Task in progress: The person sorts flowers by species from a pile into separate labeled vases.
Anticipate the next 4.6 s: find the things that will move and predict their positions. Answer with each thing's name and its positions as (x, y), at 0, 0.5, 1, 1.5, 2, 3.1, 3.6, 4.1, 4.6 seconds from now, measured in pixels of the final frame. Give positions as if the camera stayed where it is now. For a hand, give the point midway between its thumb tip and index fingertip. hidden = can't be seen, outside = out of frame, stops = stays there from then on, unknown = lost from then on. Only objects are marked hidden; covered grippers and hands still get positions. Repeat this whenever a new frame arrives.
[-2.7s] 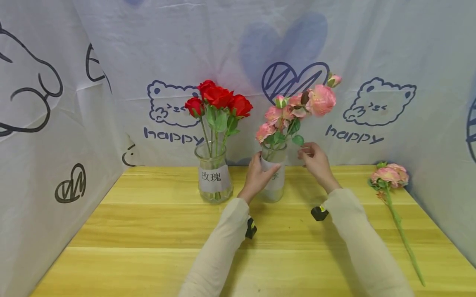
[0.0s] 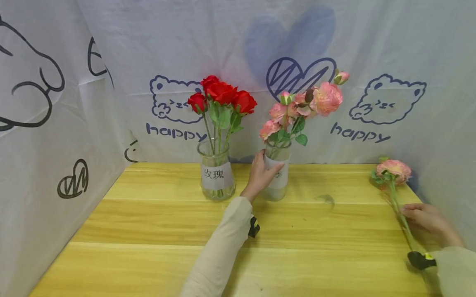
long-stemmed pink flower: hidden (400, 164) (405, 157) (411, 148) (409, 142) (408, 103) (395, 90) (376, 87) (369, 89)

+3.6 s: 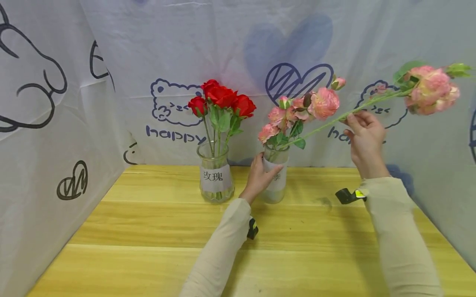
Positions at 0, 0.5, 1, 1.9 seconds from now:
long-stemmed pink flower: (390, 96) (372, 92) (365, 94) (335, 92)
right hand: (341, 114) (327, 110) (322, 112) (308, 118)

